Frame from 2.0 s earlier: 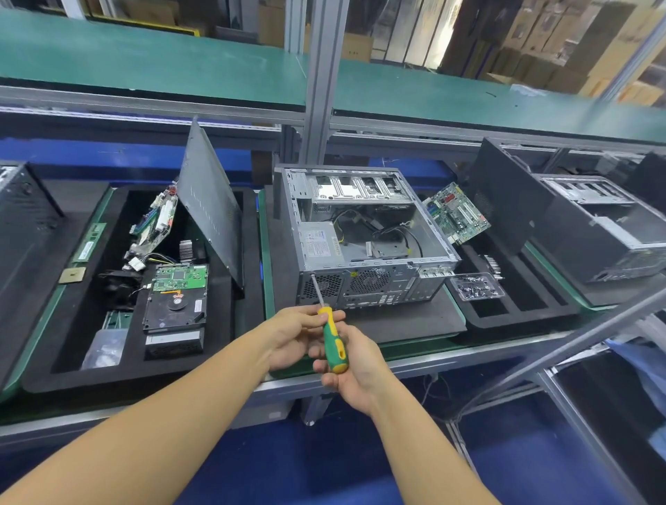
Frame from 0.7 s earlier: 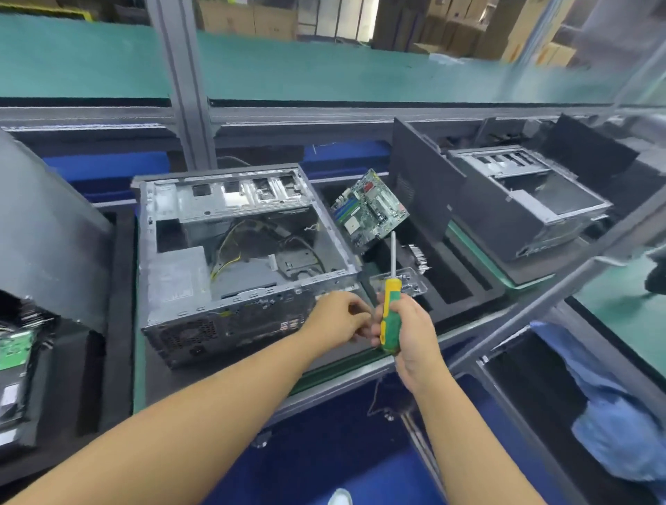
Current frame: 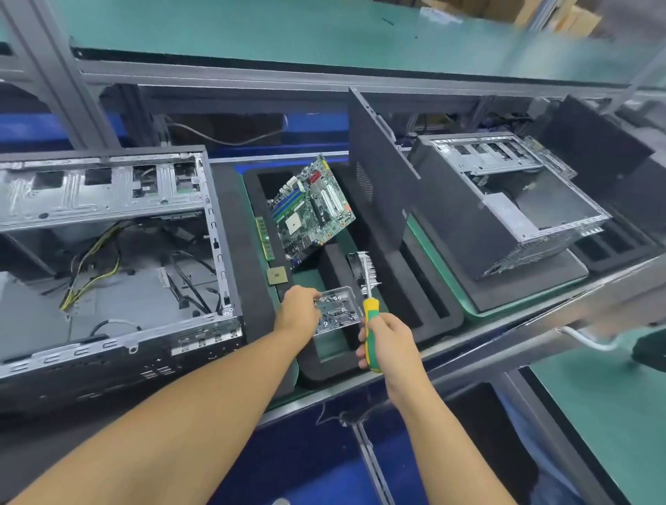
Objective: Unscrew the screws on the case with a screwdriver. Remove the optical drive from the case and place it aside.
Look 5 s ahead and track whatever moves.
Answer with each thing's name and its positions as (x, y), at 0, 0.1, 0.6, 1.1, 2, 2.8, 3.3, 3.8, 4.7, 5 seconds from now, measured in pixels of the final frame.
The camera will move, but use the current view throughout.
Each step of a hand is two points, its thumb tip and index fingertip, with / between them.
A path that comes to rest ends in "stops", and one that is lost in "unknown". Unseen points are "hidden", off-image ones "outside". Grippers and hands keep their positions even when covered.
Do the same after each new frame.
green and yellow screwdriver: (371, 318) (367, 312) (154, 245) (74, 290) hidden (101, 318) stops
grey metal power supply box with cables: (26, 318) (26, 318) (26, 318) (26, 318) outside outside outside outside outside (45, 290)
left hand: (310, 307)/(320, 296) (319, 304)/(322, 281) (159, 238)/(180, 231) outside/(7, 285) outside outside outside/(30, 240) outside outside outside
right hand: (370, 320)/(360, 328) (364, 316)/(355, 320) (197, 238)/(187, 247) (128, 295)/(136, 294) outside outside/(3, 242) outside/(11, 208) outside outside (36, 325)/outside

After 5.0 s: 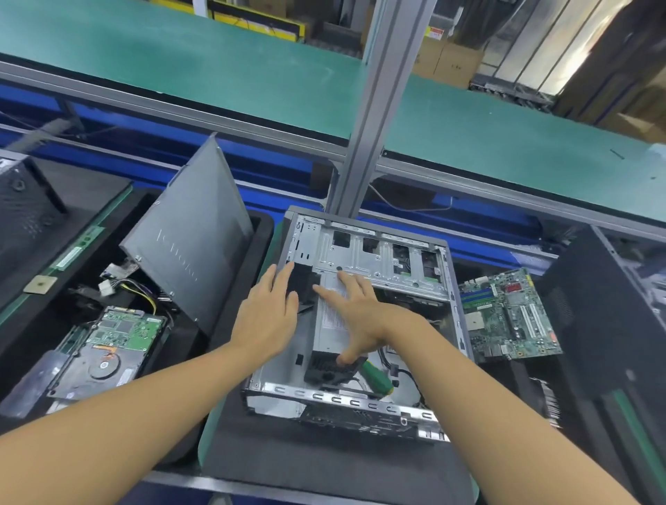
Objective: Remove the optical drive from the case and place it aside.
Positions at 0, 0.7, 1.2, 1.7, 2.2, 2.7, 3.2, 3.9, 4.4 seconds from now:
grey metal power supply box with cables: (335, 331) (349, 340) (397, 300) (465, 265) (488, 288) (503, 304) (524, 297) outside outside
left hand: (293, 291)/(287, 261) (275, 306)/(269, 278) (335, 299)/(358, 289) (362, 237)/(355, 252) (406, 282)/(422, 285) (400, 289)/(391, 287) (397, 245)/(398, 246) outside outside
right hand: (335, 362)/(317, 284) (332, 328)/(363, 276) (447, 288)/(413, 241) (524, 262)/(480, 245) (547, 267)/(526, 220) (579, 294)/(565, 237) (601, 300)/(612, 236) outside outside

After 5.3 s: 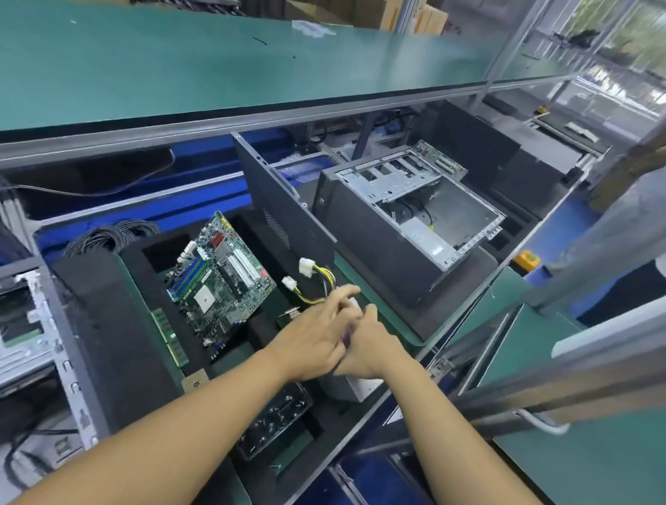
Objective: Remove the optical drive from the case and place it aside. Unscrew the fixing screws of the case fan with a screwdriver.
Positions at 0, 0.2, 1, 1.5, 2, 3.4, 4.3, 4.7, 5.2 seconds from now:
grey metal power supply box with cables: (351, 362) (351, 372) (347, 358) (347, 359) (333, 354) (338, 361) stops
finned CPU cooler: (291, 317) (291, 317) (297, 329) (297, 320) hidden (282, 323) stops
left hand: (340, 338)/(356, 317) (341, 351)/(361, 333) (300, 337)/(299, 308) (291, 326)/(293, 305) (292, 314)/(293, 310) outside outside outside outside
right hand: (333, 366)/(338, 311) (333, 372)/(328, 312) (352, 373)/(348, 315) (345, 371)/(339, 309) (326, 367)/(318, 312) outside outside outside outside

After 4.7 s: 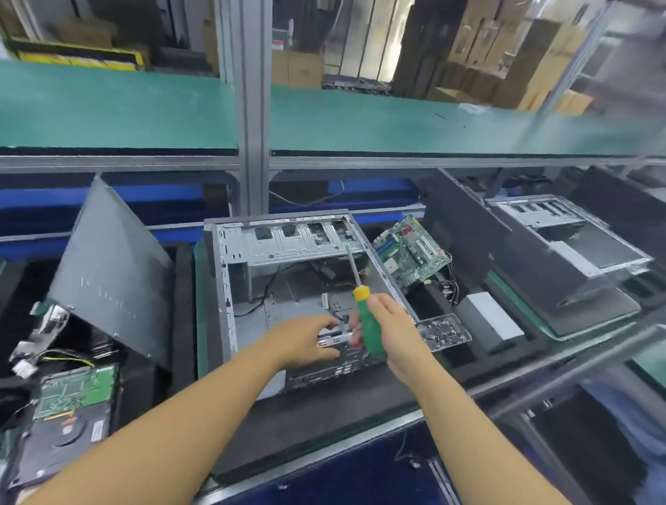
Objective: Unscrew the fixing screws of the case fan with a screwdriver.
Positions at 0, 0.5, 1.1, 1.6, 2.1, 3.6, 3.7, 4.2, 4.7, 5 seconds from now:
green and yellow screwdriver: (365, 309) (377, 424) (378, 407) (373, 394) (375, 413) stops
right hand: (367, 298)/(357, 310) (372, 398)/(362, 390) (372, 387)/(355, 385) (365, 389)/(368, 405) (360, 400)/(366, 402) (377, 402)/(360, 422) (374, 402)/(369, 416) (370, 408)/(359, 422) (369, 405)/(359, 422) (355, 405)/(366, 411)

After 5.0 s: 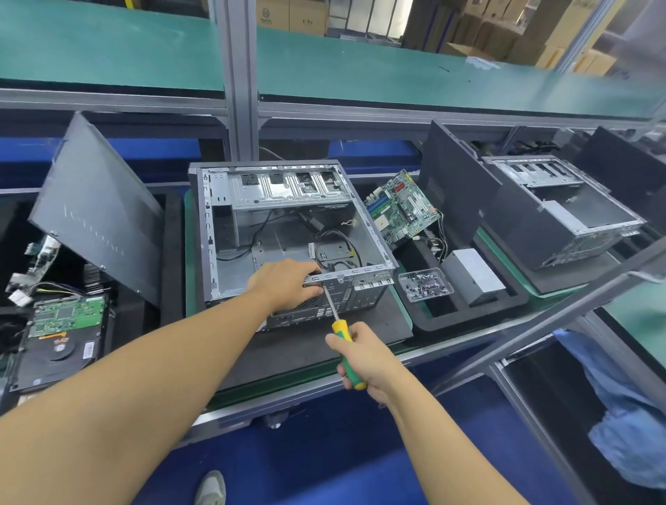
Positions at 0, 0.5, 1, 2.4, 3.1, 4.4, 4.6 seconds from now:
green and yellow screwdriver: (346, 343) (348, 338) (351, 337) (347, 344) (402, 310) (436, 256) (384, 278)
left hand: (323, 286)/(321, 271) (323, 286)/(320, 271) (323, 285)/(321, 271) (328, 281)/(329, 289) (358, 246)/(367, 250) (382, 219)/(400, 224) (323, 247)/(327, 253)
right hand: (328, 335)/(338, 341) (334, 336)/(341, 338) (337, 329)/(342, 335) (334, 339)/(343, 331) (392, 310)/(395, 308) (432, 246)/(425, 247) (386, 269)/(370, 275)

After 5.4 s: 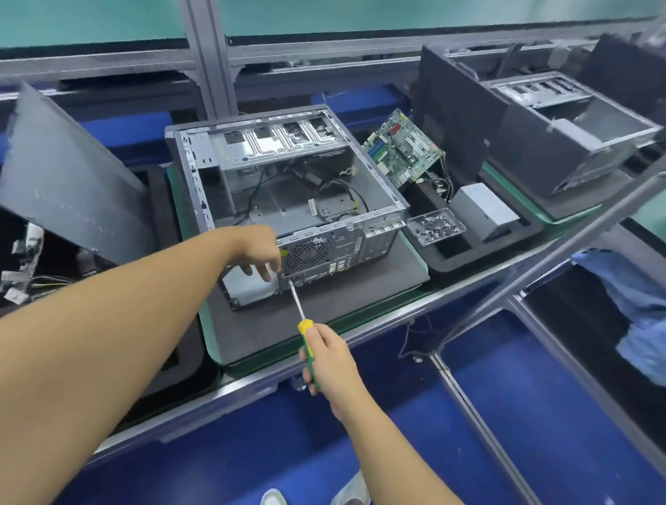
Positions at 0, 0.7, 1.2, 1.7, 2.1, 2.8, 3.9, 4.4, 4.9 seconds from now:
green and yellow screwdriver: (307, 334) (302, 322) (316, 324) (310, 333) (311, 319) (316, 316) (310, 331) (310, 331) (316, 327)
right hand: (305, 325)/(297, 340) (301, 315)/(294, 315) (309, 309)/(300, 325) (300, 314)/(299, 325) (303, 321)/(315, 324) (309, 324)/(320, 327) (311, 322)/(297, 333) (306, 327)/(290, 334) (319, 325)/(299, 332)

